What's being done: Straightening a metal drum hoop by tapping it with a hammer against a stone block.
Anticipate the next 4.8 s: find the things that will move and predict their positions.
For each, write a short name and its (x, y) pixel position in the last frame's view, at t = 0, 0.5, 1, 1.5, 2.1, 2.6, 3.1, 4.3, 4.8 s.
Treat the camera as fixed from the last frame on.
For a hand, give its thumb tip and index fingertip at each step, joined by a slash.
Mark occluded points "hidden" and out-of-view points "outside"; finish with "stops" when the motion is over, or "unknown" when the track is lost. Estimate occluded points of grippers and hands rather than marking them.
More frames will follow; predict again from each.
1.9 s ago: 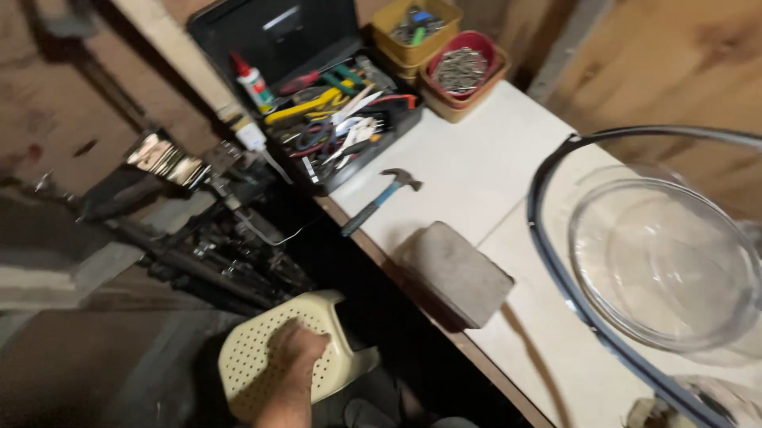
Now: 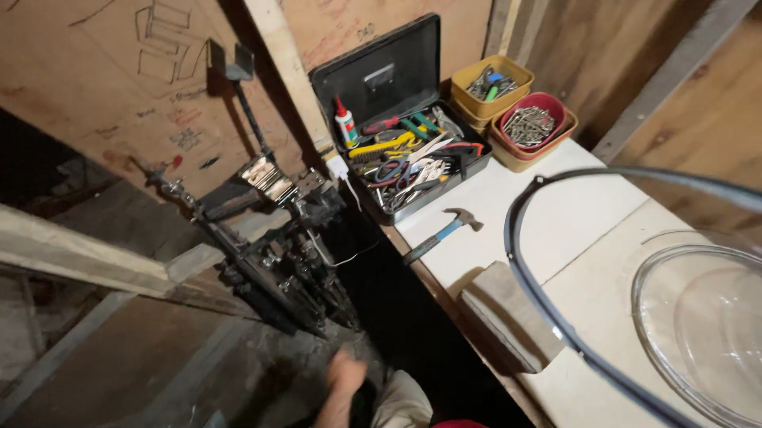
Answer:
claw hammer with blue handle: (444, 233) (448, 229) (447, 239) (444, 243) (470, 314) (506, 299) (500, 281) (476, 308) (472, 311)
metal drum hoop: hidden hidden (644, 340) (631, 320) (656, 322) (644, 288) (634, 282) (651, 327) (649, 352)
left hand: (365, 360)/(356, 351) (418, 261)/(413, 234) (424, 258)/(423, 243) (428, 257)/(424, 253) (455, 337)/(455, 315) (485, 312)/(498, 293) (478, 297)/(487, 274) (452, 315)/(469, 301) (442, 311)/(463, 299)

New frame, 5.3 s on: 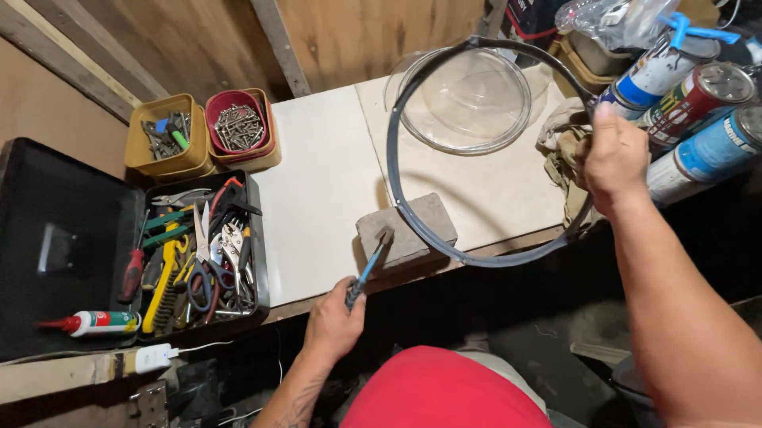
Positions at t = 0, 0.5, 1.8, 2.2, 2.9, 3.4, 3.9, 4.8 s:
claw hammer with blue handle: (371, 265) (372, 258) (390, 242) (391, 207) (390, 250) (389, 246) (393, 246) (390, 251)
metal drum hoop: (494, 152) (436, 170) (423, 157) (423, 171) (423, 172) (419, 173) (418, 175) (411, 174)
left hand: (362, 298)/(354, 279) (367, 295)/(356, 273) (391, 269)/(380, 255) (388, 247)/(376, 224) (387, 285)/(375, 264) (386, 283)/(374, 263) (392, 281)/(380, 261) (389, 284)/(377, 266)
right hand: (605, 103)/(587, 146) (516, 157)/(520, 165) (468, 133)/(487, 141) (475, 139)/(492, 151) (473, 141)/(501, 147) (474, 141)/(500, 147) (485, 145)/(510, 152) (502, 147)/(508, 159)

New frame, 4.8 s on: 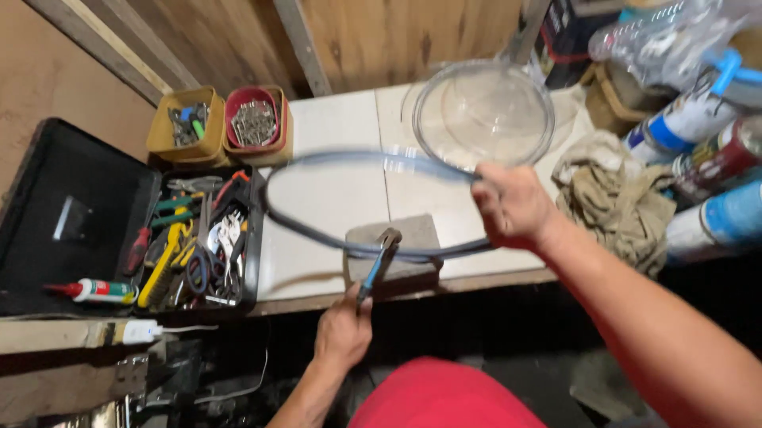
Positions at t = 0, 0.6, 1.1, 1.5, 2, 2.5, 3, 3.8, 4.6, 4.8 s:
claw hammer with blue handle: (375, 269) (378, 267) (380, 274) (382, 285) (334, 261) (342, 244) (368, 269) (380, 277) (336, 274) (335, 274)
metal drum hoop: (383, 204) (384, 203) (390, 200) (390, 196) (381, 192) (360, 187) (362, 187) (378, 177) (377, 176) (397, 172)
left hand: (367, 302)/(360, 281) (370, 303)/(365, 281) (375, 306)/(368, 286) (374, 315)/(375, 298) (333, 300)/(319, 281) (338, 282)/(324, 261) (366, 305)/(359, 295) (374, 310)/(365, 287) (334, 308)/(323, 290) (334, 309)/(322, 289)
right hand: (476, 191)/(489, 202) (485, 195)/(500, 202) (497, 194)/(511, 203) (496, 190)/(513, 199) (466, 175)/(492, 190) (468, 183)/(477, 201) (473, 181)/(476, 201) (445, 175)/(446, 131) (420, 145)/(448, 158) (466, 134)/(482, 169)

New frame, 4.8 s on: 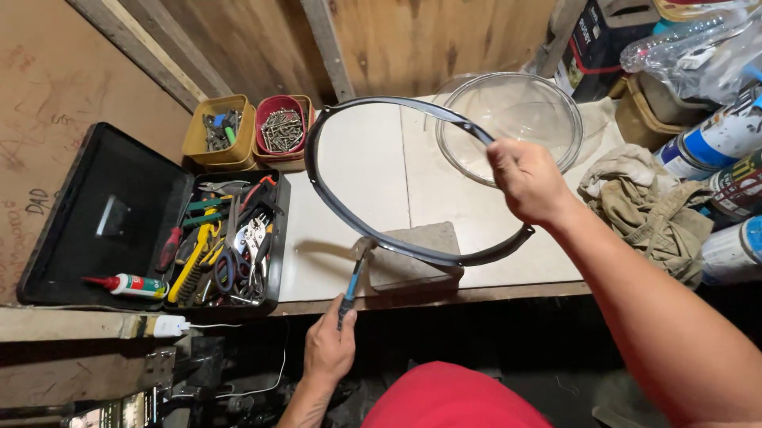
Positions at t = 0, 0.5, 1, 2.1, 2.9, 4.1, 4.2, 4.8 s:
claw hammer with blue handle: (354, 279) (359, 256) (362, 243) (346, 312) (371, 339) (406, 338) (411, 331) (403, 322)
metal drum hoop: (420, 182) (411, 191) (413, 188) (421, 209) (433, 209) (420, 269) (418, 271) (428, 264)
left hand: (351, 314)/(340, 294) (361, 300)/(351, 282) (361, 290)/(341, 266) (342, 353)/(331, 333) (370, 381)/(355, 358) (416, 380)/(393, 355) (420, 370)/(396, 345) (415, 369)/(392, 347)
right hand: (491, 147)/(505, 181) (478, 168)/(506, 194) (476, 164)/(502, 190) (468, 142)/(506, 177) (468, 142)/(512, 162) (464, 252)/(513, 230) (455, 252)/(503, 231) (449, 239)/(493, 224)

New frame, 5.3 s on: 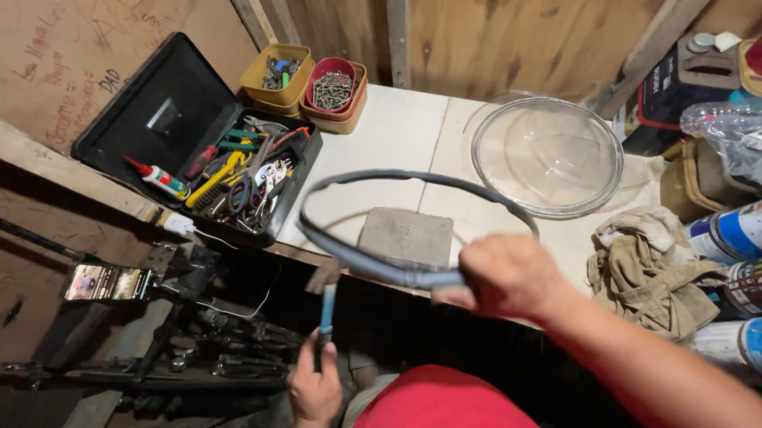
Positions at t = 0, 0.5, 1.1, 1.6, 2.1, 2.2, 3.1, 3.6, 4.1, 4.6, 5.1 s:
claw hammer with blue handle: (326, 311) (297, 272) (308, 250) (300, 232) (297, 222) (297, 220) (300, 205) (292, 202) (273, 203) (213, 172) (208, 173)
metal drum hoop: (418, 229) (406, 278) (402, 282) (409, 240) (408, 232) (408, 231) (433, 225) (424, 220) (408, 220) (379, 246) (379, 228)
left hand: (328, 348)/(316, 330) (310, 284)/(316, 297) (335, 280)/(326, 282) (325, 271)/(318, 261) (324, 262)/(317, 252) (323, 260)/(318, 250) (326, 254)/(312, 250) (320, 246)/(313, 237) (303, 236)/(297, 233) (257, 208)/(246, 201) (265, 178)/(255, 185)
right hand: (439, 296)/(481, 273) (413, 359)/(444, 347) (469, 307)/(469, 313) (476, 291)/(485, 278) (477, 287)/(487, 276) (476, 285)/(486, 277) (496, 279)/(508, 271) (490, 280)/(501, 273) (493, 267)/(502, 253) (503, 255)/(493, 283) (496, 222)/(492, 261)

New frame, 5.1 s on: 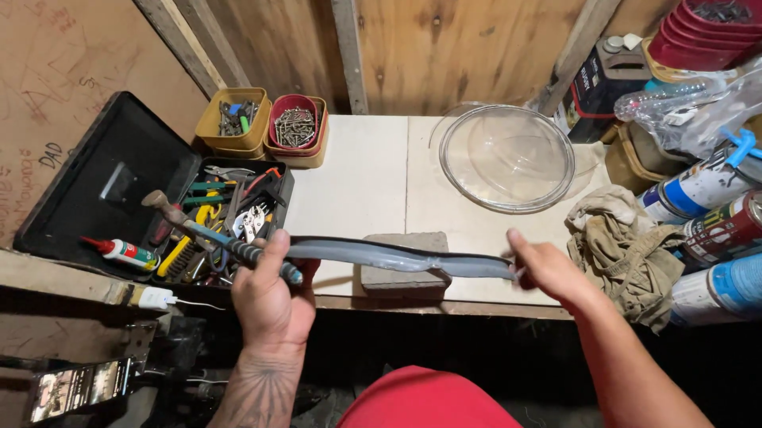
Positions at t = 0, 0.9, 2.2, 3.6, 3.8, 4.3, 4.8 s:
claw hammer with blue handle: (218, 239) (322, 289) (366, 269) (393, 273) (386, 264) (392, 269) (400, 271)
metal drum hoop: (399, 258) (414, 197) (410, 198) (421, 196) (421, 201) (424, 208) (436, 207)
left hand: (280, 232)/(268, 241) (338, 321)/(326, 312) (357, 298)/(355, 286) (383, 299)/(375, 280) (377, 292)/(373, 276) (382, 295)/(378, 280) (390, 297)/(385, 283)
right hand: (503, 229)/(502, 265) (465, 175)/(494, 197) (461, 182)/(479, 200) (492, 185)/(508, 205) (500, 198)/(509, 213) (513, 211)/(527, 225) (537, 224)/(533, 236)

